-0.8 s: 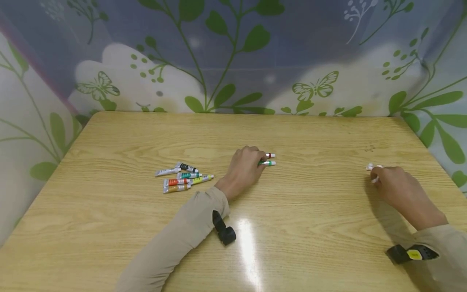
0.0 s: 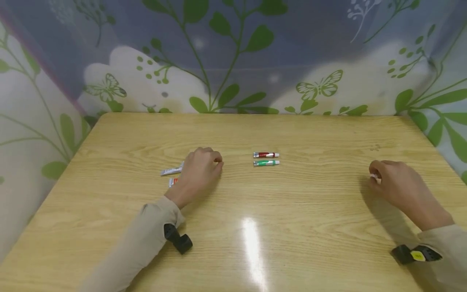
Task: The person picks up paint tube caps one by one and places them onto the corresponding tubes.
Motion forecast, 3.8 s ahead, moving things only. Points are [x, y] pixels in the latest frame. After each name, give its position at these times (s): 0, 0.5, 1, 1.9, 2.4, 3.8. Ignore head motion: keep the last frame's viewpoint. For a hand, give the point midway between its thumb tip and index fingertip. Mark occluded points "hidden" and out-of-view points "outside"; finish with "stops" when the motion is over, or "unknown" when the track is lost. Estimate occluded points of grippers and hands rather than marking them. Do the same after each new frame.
ochre paint tube: hidden hidden hidden [184, 181] [204, 170] [237, 165]
left hand: [223, 161] [194, 178] [189, 187] [190, 181] [209, 170] [246, 166]
right hand: [364, 176] [359, 174] [360, 174] [353, 171] [346, 168] [325, 163]

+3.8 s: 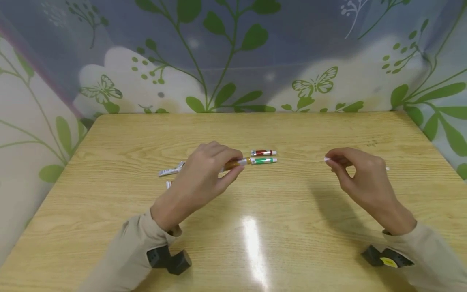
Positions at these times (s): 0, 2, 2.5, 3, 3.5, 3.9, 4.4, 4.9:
ochre paint tube: [234, 164] [273, 190] [274, 191] [276, 193] stops
small white tube cap: [327, 160] [297, 186] [296, 189] [298, 192] stops
left hand: [243, 164] [275, 191] [275, 192] [275, 195] [275, 195] [278, 195] [275, 197] [275, 198]
right hand: [322, 160] [297, 186] [297, 189] [299, 192] stops

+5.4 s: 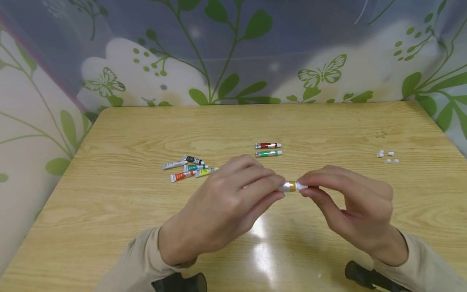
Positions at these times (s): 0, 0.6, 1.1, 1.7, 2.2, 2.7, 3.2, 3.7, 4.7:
ochre paint tube: [282, 187] [282, 187] [282, 188] [284, 191] [281, 185] [284, 190] [288, 194] [289, 196] [287, 190]
small white tube cap: [303, 186] [302, 185] [303, 186] [304, 189] [302, 183] [305, 189] [307, 193] [308, 196] [307, 188]
left hand: [280, 189] [279, 190] [279, 192] [281, 194] [281, 186] [284, 191] [287, 194] [287, 195] [286, 191]
right hand: [302, 186] [302, 187] [301, 185] [302, 187] [302, 182] [303, 187] [308, 193] [310, 197] [304, 187]

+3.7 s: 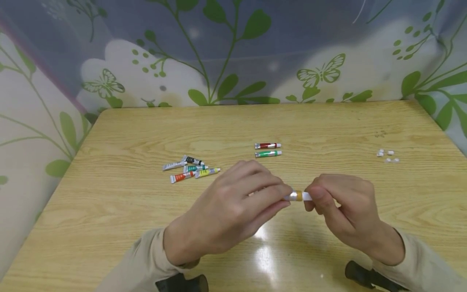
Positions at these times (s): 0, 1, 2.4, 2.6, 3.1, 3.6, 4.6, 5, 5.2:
ochre paint tube: [288, 196] [286, 190] [292, 190] [291, 186] [290, 190] [283, 182] [273, 171] stops
small white tube cap: [307, 196] [306, 188] [305, 190] [304, 188] [302, 184] [300, 181] [285, 170] stops
left hand: [287, 195] [285, 192] [285, 184] [287, 184] [288, 187] [285, 182] [273, 172] stops
right hand: [309, 197] [303, 187] [307, 192] [304, 188] [305, 192] [302, 183] [315, 177] [328, 175] [333, 174]

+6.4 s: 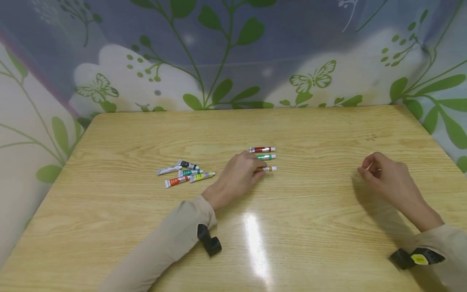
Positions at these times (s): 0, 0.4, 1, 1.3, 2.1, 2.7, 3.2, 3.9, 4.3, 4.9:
yellow paint tube: [202, 176] [202, 176] [202, 176] [202, 176] [202, 176] [202, 176] [203, 175] [205, 174] [205, 174] [211, 169]
left hand: [265, 169] [266, 170] [267, 168] [266, 167] [267, 166] [263, 163] [228, 166] [212, 173] [213, 173] [219, 167]
right hand: [356, 167] [361, 166] [370, 163] [371, 164] [371, 165] [372, 167] [373, 168] [371, 168] [368, 166] [358, 162]

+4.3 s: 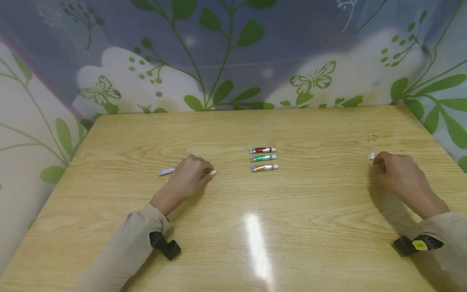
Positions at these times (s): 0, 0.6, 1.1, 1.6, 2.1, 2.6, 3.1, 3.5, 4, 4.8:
yellow paint tube: [207, 174] [212, 169] [219, 166] [224, 164] [230, 162] [242, 162] [256, 163] [261, 164] [264, 168] [272, 175]
small white tube cap: hidden hidden [355, 161] [346, 159] [334, 159] [322, 160] [310, 162] [304, 164] [299, 167] [294, 172]
left hand: [214, 173] [220, 168] [225, 164] [229, 162] [236, 160] [249, 160] [261, 164] [265, 165] [269, 169] [276, 175]
right hand: [368, 165] [358, 162] [348, 160] [339, 159] [328, 159] [316, 160] [305, 162] [301, 165] [296, 167] [292, 171]

